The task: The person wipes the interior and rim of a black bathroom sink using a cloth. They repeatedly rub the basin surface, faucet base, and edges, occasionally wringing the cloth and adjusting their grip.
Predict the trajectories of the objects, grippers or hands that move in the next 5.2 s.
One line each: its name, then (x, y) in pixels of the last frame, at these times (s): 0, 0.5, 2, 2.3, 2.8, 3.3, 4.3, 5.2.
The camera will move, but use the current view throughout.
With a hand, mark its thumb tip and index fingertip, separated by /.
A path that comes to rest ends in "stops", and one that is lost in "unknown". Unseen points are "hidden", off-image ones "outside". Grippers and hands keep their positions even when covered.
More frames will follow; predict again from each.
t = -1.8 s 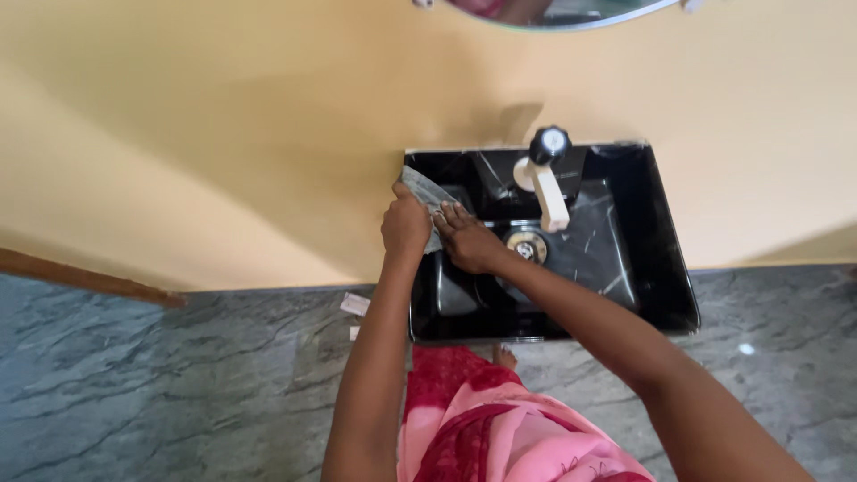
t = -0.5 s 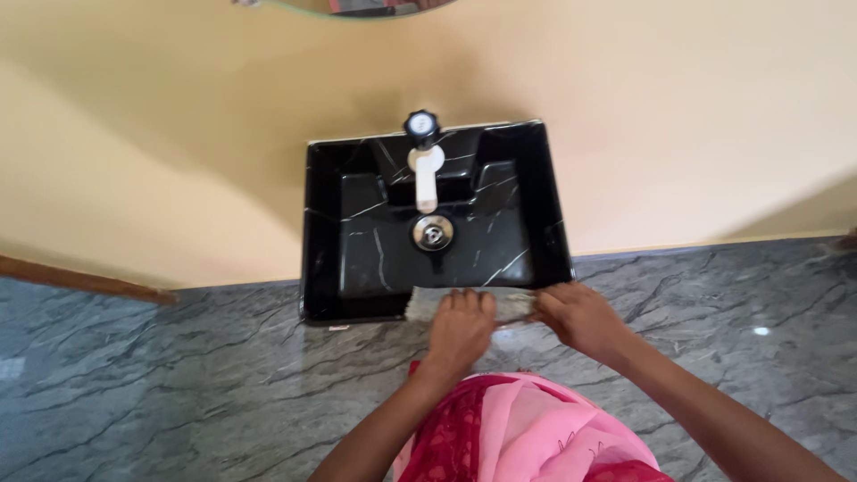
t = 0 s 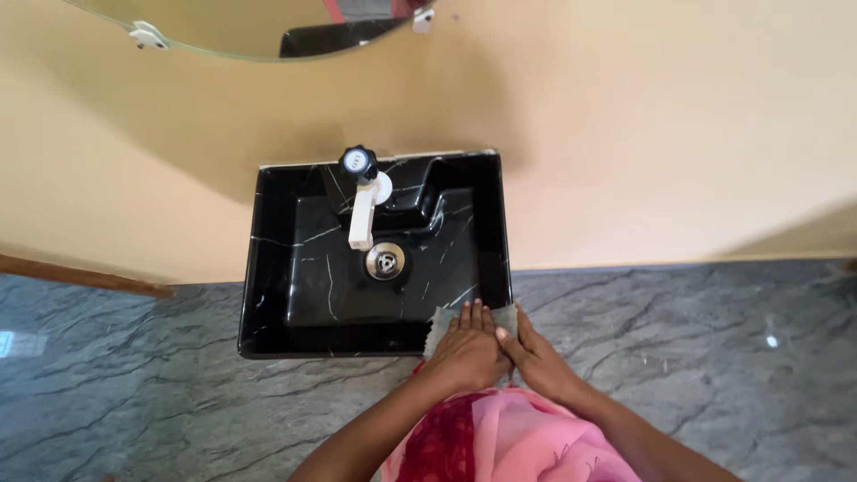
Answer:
grey cleaning cloth: (469, 329) (486, 305) (521, 254) (501, 202) (511, 232) (464, 323) (269, 321) (293, 201)
left hand: (511, 357)/(483, 306) (476, 274)/(469, 257) (529, 297)/(507, 238) (518, 258)/(490, 186) (495, 266)/(506, 224) (410, 348)/(439, 336) (252, 309)/(267, 304) (303, 213)/(285, 182)
right hand: (501, 330)/(511, 298) (485, 237)/(516, 193) (517, 234)/(549, 231) (502, 179)/(529, 174) (508, 220)/(543, 196) (444, 325)/(449, 287) (239, 337)/(260, 316) (283, 250)/(310, 218)

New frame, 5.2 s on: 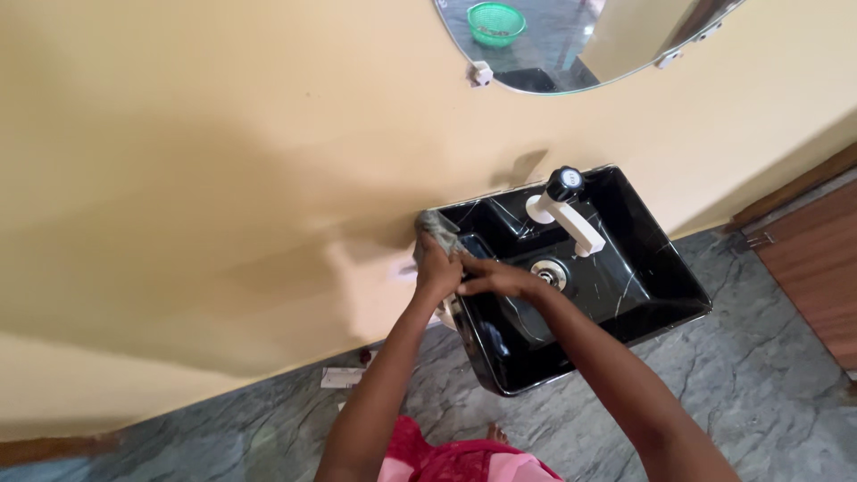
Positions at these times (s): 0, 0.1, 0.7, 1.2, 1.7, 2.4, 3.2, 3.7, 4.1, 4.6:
grey cleaning cloth: (442, 241) (443, 243) (478, 325) (457, 253) (483, 296) (500, 311) (483, 291) (561, 296) (574, 255) (593, 251)
left hand: (456, 250)/(418, 225) (456, 248)/(418, 212) (501, 335)/(481, 294) (460, 257)/(460, 218) (479, 304)/(474, 278) (487, 311)/(469, 270) (509, 314)/(492, 271) (577, 331)/(569, 308) (586, 286)/(583, 248) (601, 272)/(580, 236)
right hand: (462, 290)/(457, 254) (467, 281)/(456, 255) (524, 362)/(531, 357) (466, 274)/(456, 243) (503, 340)/(497, 326) (482, 309)/(470, 275) (499, 317)/(491, 276) (585, 309)/(584, 270) (593, 257)/(590, 228) (593, 242)/(586, 212)

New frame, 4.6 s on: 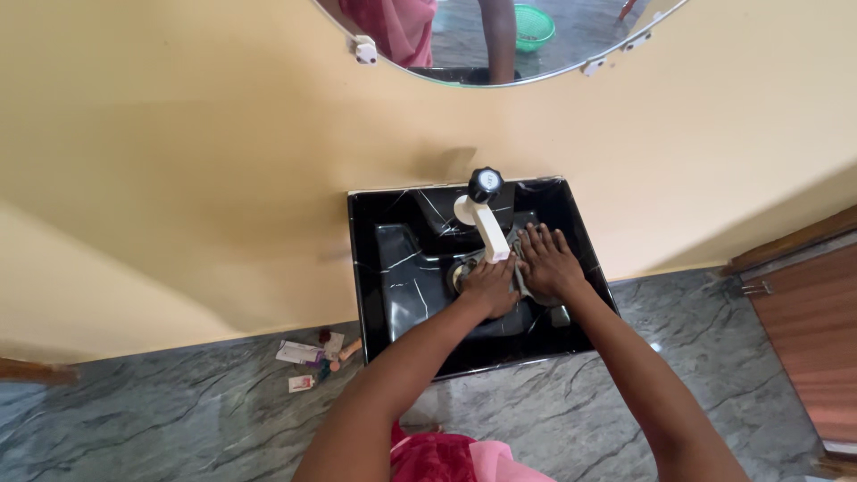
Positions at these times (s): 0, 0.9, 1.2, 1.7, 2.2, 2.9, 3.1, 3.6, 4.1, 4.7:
grey cleaning cloth: (520, 272) (421, 353) (373, 355) (448, 365) (574, 340) (559, 276) (540, 245) (550, 248) (584, 315) (484, 372)
left hand: (521, 294)/(511, 255) (407, 380)/(409, 378) (370, 408)/(369, 392) (458, 413)/(466, 364) (570, 362)/(571, 336) (605, 318)/(556, 267) (587, 299)/(543, 233) (602, 279)/(572, 224) (601, 361)/(619, 331) (438, 387)/(456, 363)
right hand: (520, 262)/(521, 232) (441, 359)/(447, 342) (377, 374)/(384, 357) (473, 378)/(483, 356) (607, 351)/(614, 340) (563, 247)/(574, 260) (547, 209)/(556, 224) (556, 240)/(547, 233) (580, 333)/(597, 313) (474, 374)/(488, 366)

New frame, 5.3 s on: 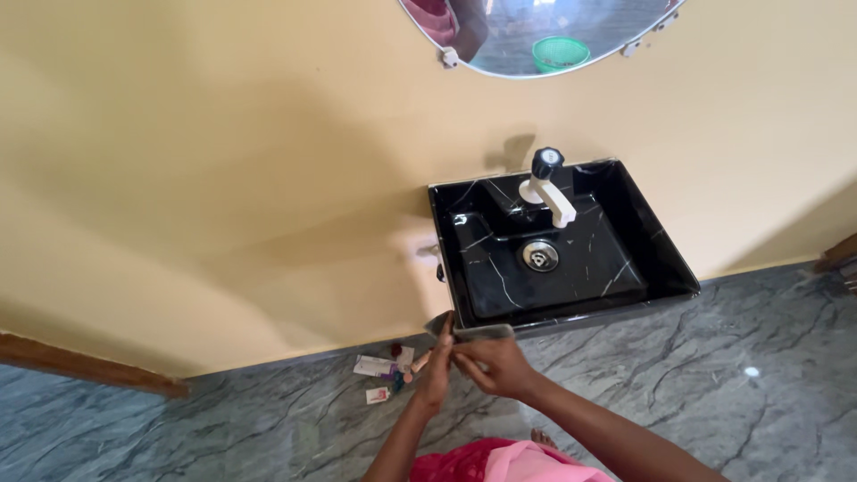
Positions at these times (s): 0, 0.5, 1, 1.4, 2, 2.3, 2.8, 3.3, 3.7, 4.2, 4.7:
grey cleaning cloth: (469, 331) (428, 262) (441, 235) (447, 273) (470, 340) (522, 338) (661, 304) (680, 261) (623, 170) (660, 209) (624, 246)
left hand: (446, 337)/(451, 313) (456, 254)/(421, 233) (450, 219)/(420, 196) (459, 268)/(435, 234) (486, 336)/(436, 340) (542, 327)/(492, 340) (703, 297)/(676, 307) (715, 284)/(670, 276) (665, 291)/(606, 274) (673, 290)/(614, 265) (552, 273)/(547, 251)
right hand: (460, 359)/(456, 351) (489, 291)/(489, 291) (497, 289)/(500, 292) (499, 295)/(504, 295) (530, 342)/(526, 334) (585, 333)/(584, 324) (683, 309)/(685, 297) (689, 261)/(666, 243) (610, 172)/(604, 176) (664, 186)/(657, 190) (656, 203)/(658, 196)

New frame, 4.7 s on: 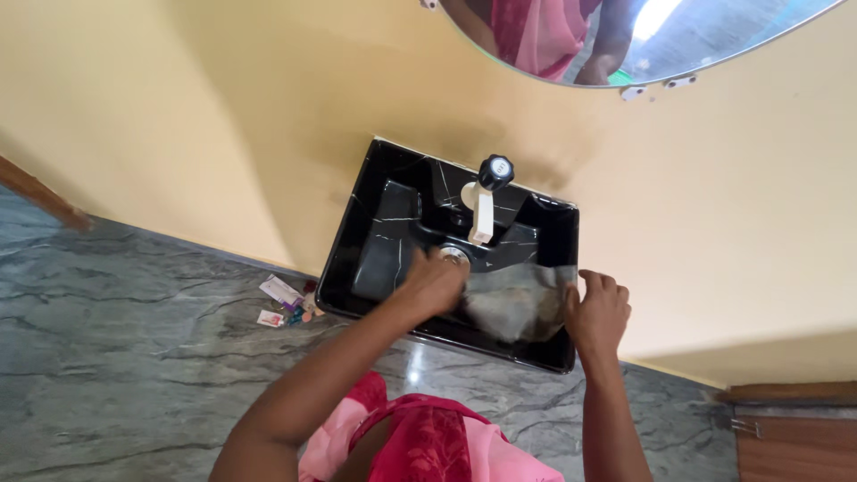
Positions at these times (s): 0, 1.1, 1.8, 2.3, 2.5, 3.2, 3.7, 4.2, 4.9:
grey cleaning cloth: (520, 301) (401, 182) (426, 165) (515, 232) (528, 245) (510, 210) (500, 223) (447, 193) (432, 162)
left hand: (447, 291)/(456, 268) (417, 196)/(412, 187) (419, 189)/(405, 185) (426, 220)/(406, 201) (429, 226)/(409, 204) (423, 237)/(412, 211) (423, 239)/(413, 212) (421, 216)/(421, 187) (447, 200)/(432, 162)
right hand: (570, 278)/(578, 272) (391, 219)/(396, 198) (418, 196)/(427, 168) (527, 236)/(532, 224) (508, 233)/(515, 209) (472, 233)/(503, 196) (472, 253)/(474, 219) (429, 241)/(429, 186) (548, 214)/(542, 203)

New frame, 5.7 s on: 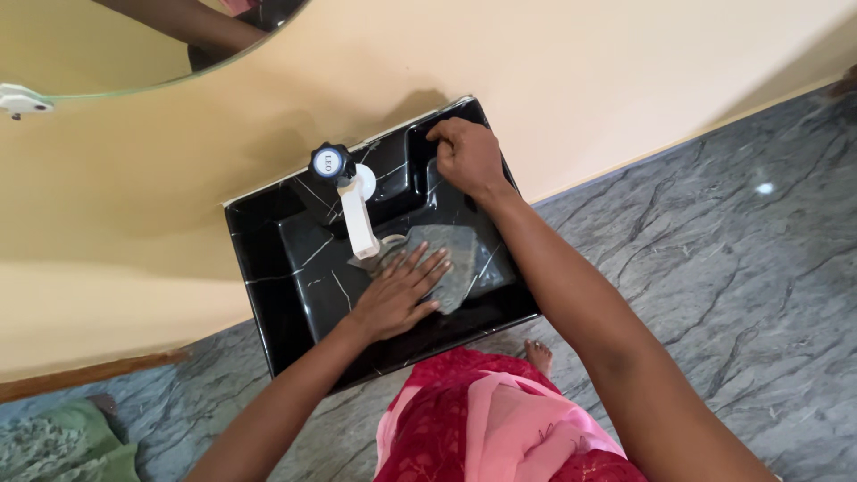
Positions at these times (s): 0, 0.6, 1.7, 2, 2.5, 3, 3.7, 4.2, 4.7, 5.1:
grey cleaning cloth: (428, 265) (428, 209) (443, 237) (361, 295) (364, 266) (367, 261) (372, 261) (463, 236) (328, 255) (442, 284)
left hand: (438, 305)/(445, 261) (471, 216)/(475, 188) (462, 250)/(467, 228) (382, 323)/(387, 295) (402, 278)/(389, 254) (415, 285)/(401, 247) (407, 307)/(370, 249) (496, 271)/(476, 224) (374, 286)/(327, 248) (454, 318)/(448, 284)

